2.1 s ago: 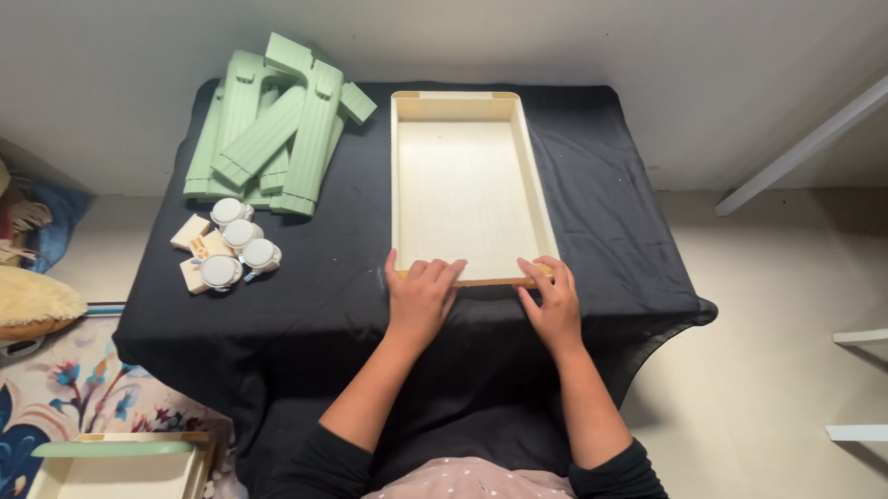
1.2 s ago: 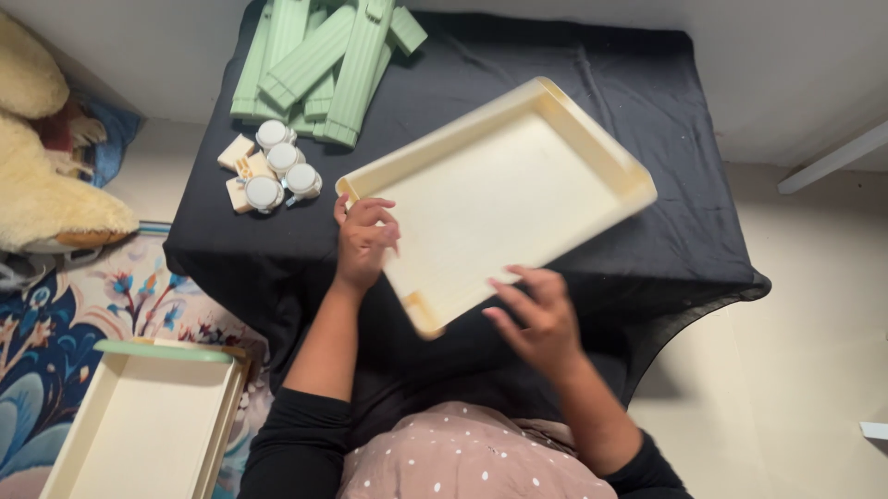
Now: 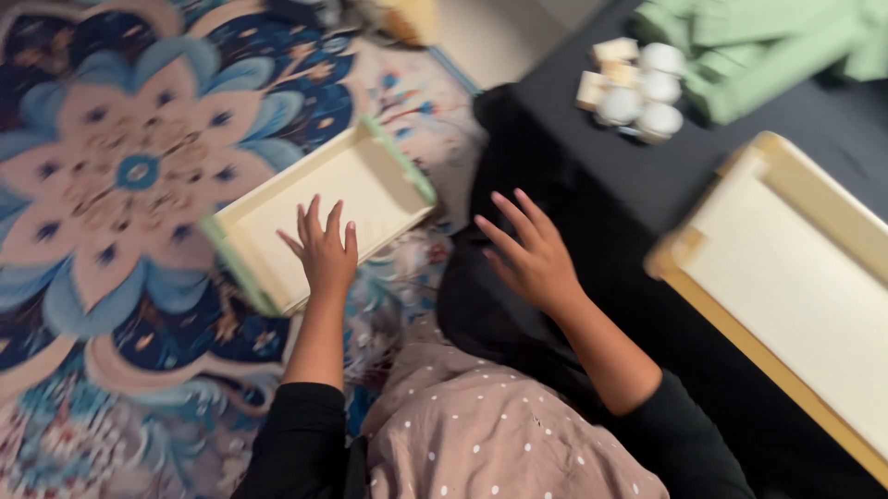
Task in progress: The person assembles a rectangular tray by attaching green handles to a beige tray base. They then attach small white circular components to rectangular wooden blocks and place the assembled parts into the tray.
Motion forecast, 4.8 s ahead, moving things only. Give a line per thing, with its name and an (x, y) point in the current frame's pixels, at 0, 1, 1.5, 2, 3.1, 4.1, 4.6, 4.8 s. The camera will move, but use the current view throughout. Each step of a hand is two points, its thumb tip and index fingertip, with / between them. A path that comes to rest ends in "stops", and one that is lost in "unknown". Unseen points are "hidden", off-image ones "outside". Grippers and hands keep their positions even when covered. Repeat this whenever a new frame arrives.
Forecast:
beige rectangular tray: (791, 291) (791, 291) (791, 291) (791, 291) (790, 246) (755, 287) (784, 268) (809, 265)
beige tray base for green handles: (322, 211) (334, 218) (318, 198) (600, 153) outside outside (885, 237) (885, 237)
green arched handle: (400, 159) (402, 154) (426, 127) (848, 184) outside outside outside outside
green arched handle: (239, 266) (235, 249) (179, 222) (420, 62) outside outside (871, 92) (871, 92)
left hand: (351, 225)/(341, 203) (270, 290)/(247, 250) (216, 276)/(201, 234) (418, 127)/(428, 90) (778, 302)/(852, 324) (683, 310)/(715, 337) (705, 298)/(741, 331) (718, 290)/(754, 335)
right hand: (493, 252)/(482, 220) (435, 206)/(411, 176) (455, 194)/(435, 149) (802, 265)/(848, 239) outside outside outside outside

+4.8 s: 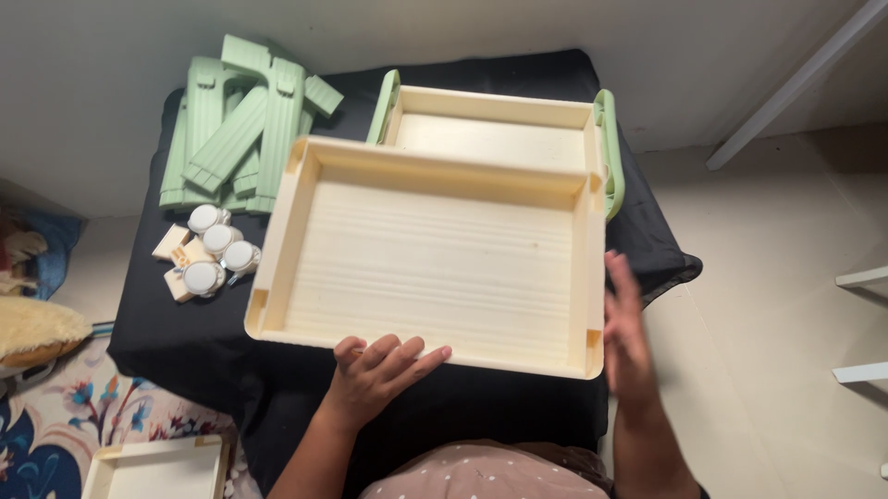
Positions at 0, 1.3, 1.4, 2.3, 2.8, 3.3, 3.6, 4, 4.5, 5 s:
beige rectangular tray: (437, 258) outside outside outside outside stops
beige tray base for green handles: (493, 132) (493, 132) (493, 132) (493, 132) (493, 132) (493, 132) (493, 132) (493, 132) (459, 170) (453, 163)
green arched handle: (610, 152) (610, 152) (610, 152) (610, 152) (610, 152) (610, 152) (610, 152) (610, 152) (558, 192) (527, 204)
green arched handle: (383, 108) (383, 108) (383, 108) (383, 108) (383, 108) (383, 108) (383, 108) (383, 108) (347, 108) (360, 69)
left hand: (405, 342)/(446, 346) outside outside outside outside (261, 357)/(235, 322) (361, 255)/(349, 217) (468, 237)/(470, 203) (453, 223)/(436, 224) (432, 202)/(426, 208)
right hand: (605, 319)/(619, 257) outside outside outside outside (296, 335)/(281, 288) (436, 266)/(444, 226) (475, 236)/(512, 207) (524, 244)/(557, 227) (462, 261)/(507, 224)

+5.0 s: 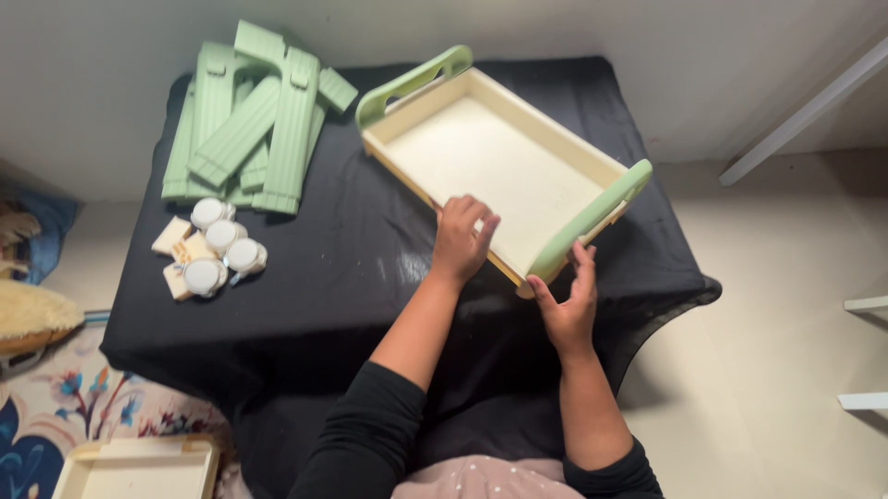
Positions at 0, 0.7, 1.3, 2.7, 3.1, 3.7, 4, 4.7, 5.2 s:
beige tray base for green handles: (497, 173) (429, 180) (402, 183) (399, 182) (399, 182) (422, 192) (432, 190) (429, 196) (413, 197)
green arched handle: (594, 219) (461, 265) (403, 275) (399, 266) (399, 266) (448, 264) (487, 269) (482, 227) (442, 201)
green arched handle: (413, 80) (392, 75) (394, 73) (430, 95) (430, 95) (385, 98) (370, 95) (372, 109) (370, 127)
left hand: (499, 218)/(488, 223) (364, 245)/(383, 272) (416, 274)/(413, 261) (461, 281)/(454, 258) (411, 319)/(413, 303) (383, 299)/(362, 270) (434, 304)/(416, 284) (408, 296)/(380, 265) (339, 246)/(332, 216)
right hand: (529, 276)/(574, 239) (423, 331)/(422, 293) (490, 283)/(491, 250) (496, 278)/(493, 257) (494, 286)/(503, 255) (508, 259)/(500, 238) (478, 298)/(460, 267) (448, 294)/(467, 256) (389, 285)/(370, 239)

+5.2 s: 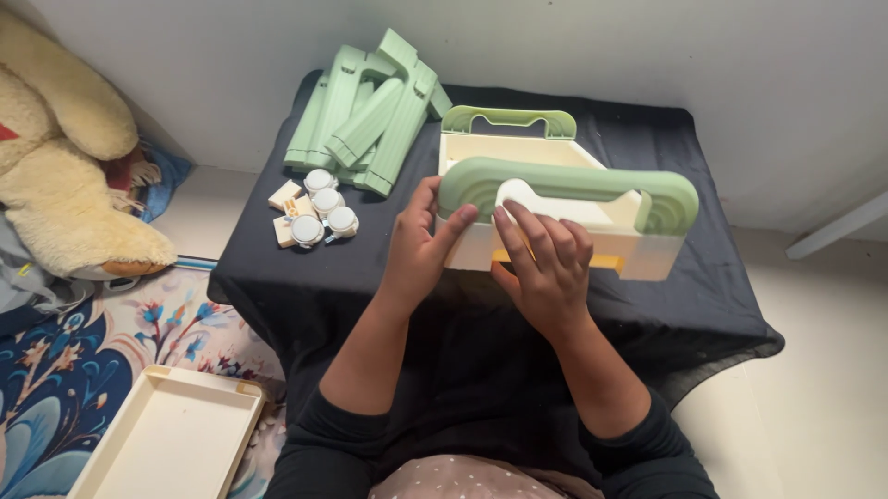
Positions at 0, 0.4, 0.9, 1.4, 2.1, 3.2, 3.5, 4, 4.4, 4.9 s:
beige tray base for green handles: (541, 180) (540, 182) (526, 184) (532, 211) (532, 211) (532, 211) (532, 211) (531, 203) (534, 203) (567, 216)
green arched handle: (569, 187) (572, 189) (538, 181) (563, 236) (322, 268) (298, 230) stops
green arched handle: (509, 118) (512, 111) (516, 98) (529, 102) (529, 102) (529, 102) (529, 102) (552, 97) (611, 110) (681, 165)
left hand: (473, 208)/(468, 184) (476, 208)/(468, 188) (430, 200)/(431, 176) (487, 258)/(473, 235) (247, 300)/(236, 279) (392, 328)/(380, 298) (578, 344)/(589, 317) (581, 326)/(577, 288) (528, 331)/(514, 305) (483, 313)/(474, 302)
right hand: (492, 257)/(496, 209) (512, 281)/(546, 233) (648, 224)/(654, 193) (654, 256)/(657, 231) (396, 301)/(417, 253) (439, 328)/(446, 302) (614, 294)/(635, 274) (604, 310)/(600, 289) (593, 311)/(591, 268) (672, 251)/(709, 221)

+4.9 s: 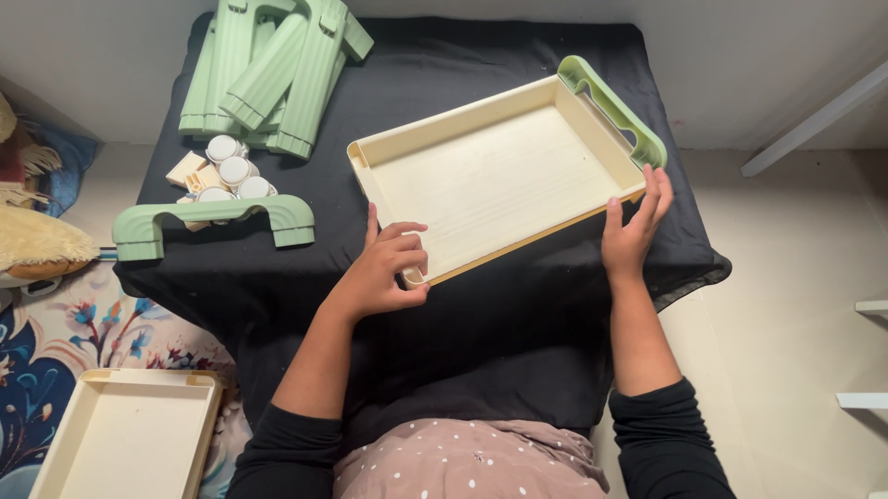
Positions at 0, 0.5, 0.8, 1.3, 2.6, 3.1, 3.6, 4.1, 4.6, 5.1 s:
beige tray base for green handles: (499, 177) (507, 179) (527, 188) (490, 152) (419, 162) (419, 163) (420, 162) (419, 166) (413, 162) (431, 151)
green arched handle: (615, 108) (631, 136) (667, 199) (557, 225) (504, 168) (509, 181) (486, 180) (468, 183) (460, 181) (520, 162)
left hand: (424, 292)/(413, 281) (416, 253)/(409, 247) (434, 212)/(432, 176) (481, 282)/(475, 256) (366, 241)/(370, 225) (375, 247)/(376, 233) (342, 248)/(350, 232) (314, 242)/(324, 224) (303, 238)/(321, 218) (382, 235)/(389, 209)
right hand: (614, 200)/(646, 166) (653, 170)/(650, 153) (638, 255)/(654, 237) (473, 269)/(497, 240) (422, 237)/(437, 205) (418, 242)/(427, 166) (561, 214)/(616, 165) (585, 216)/(573, 190) (574, 221)/(561, 189) (463, 242)/(468, 219)

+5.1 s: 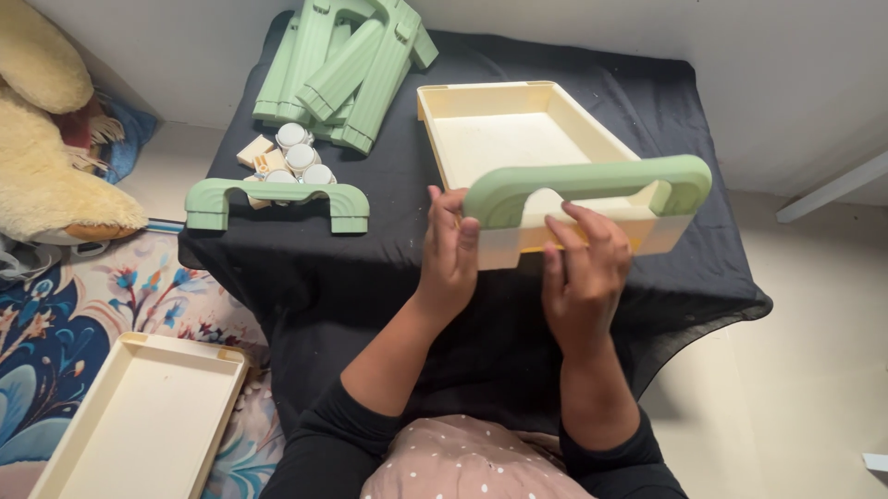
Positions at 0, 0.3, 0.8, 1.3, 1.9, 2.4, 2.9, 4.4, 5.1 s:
green arched handle: (588, 180) (592, 215) (576, 225) (554, 242) (537, 231) (529, 235) (536, 242) (508, 244) (531, 232)
left hand: (474, 223)/(476, 203) (486, 243)/(490, 227) (473, 250)/(476, 229) (466, 257)/(466, 241) (443, 251)/(447, 228) (439, 247)/(441, 225) (448, 257)/(449, 237) (479, 288)/(469, 272) (437, 247)/(431, 225)
right hand: (543, 240)/(550, 220) (546, 211)/(552, 172) (535, 226)/(543, 189) (520, 234)/(522, 209) (611, 250)/(627, 216) (604, 256)/(618, 232) (616, 260)/(628, 236) (592, 269)/(602, 242) (610, 259)/(623, 229)

